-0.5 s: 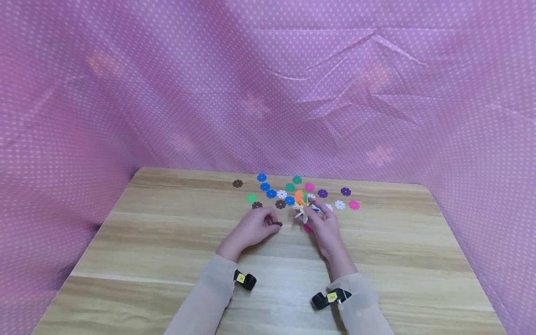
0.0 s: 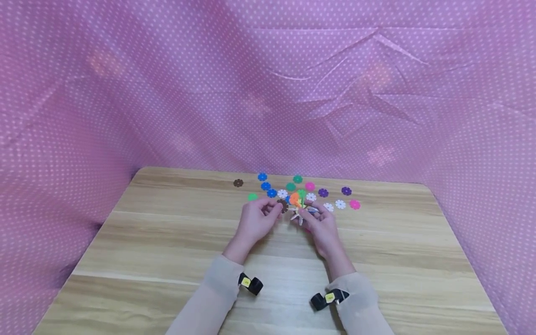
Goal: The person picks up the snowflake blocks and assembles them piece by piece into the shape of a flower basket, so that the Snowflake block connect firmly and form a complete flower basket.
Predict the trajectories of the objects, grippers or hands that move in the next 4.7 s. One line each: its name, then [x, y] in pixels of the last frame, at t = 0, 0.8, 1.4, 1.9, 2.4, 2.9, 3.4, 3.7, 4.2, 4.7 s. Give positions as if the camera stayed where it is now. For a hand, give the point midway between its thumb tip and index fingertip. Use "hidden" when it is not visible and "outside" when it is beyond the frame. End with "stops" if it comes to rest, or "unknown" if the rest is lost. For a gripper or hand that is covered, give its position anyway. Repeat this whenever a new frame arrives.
orange snowflake block: [295, 198] [293, 203] [299, 204] [302, 202] [305, 202] [305, 202] [305, 203] [303, 204] [306, 205] [312, 201]
brown snowflake block: [283, 205] [285, 209] [288, 211] [291, 207] [293, 204] [293, 204] [293, 205] [292, 207] [294, 207] [301, 201]
brown snowflake block: [257, 206] [257, 206] [257, 206] [257, 211] [269, 218] [285, 213] [287, 214] [286, 213] [288, 216] [294, 211]
left hand: [278, 208] [283, 216] [250, 207] [255, 211] [264, 218] [279, 211] [281, 214] [282, 217] [286, 218] [262, 207]

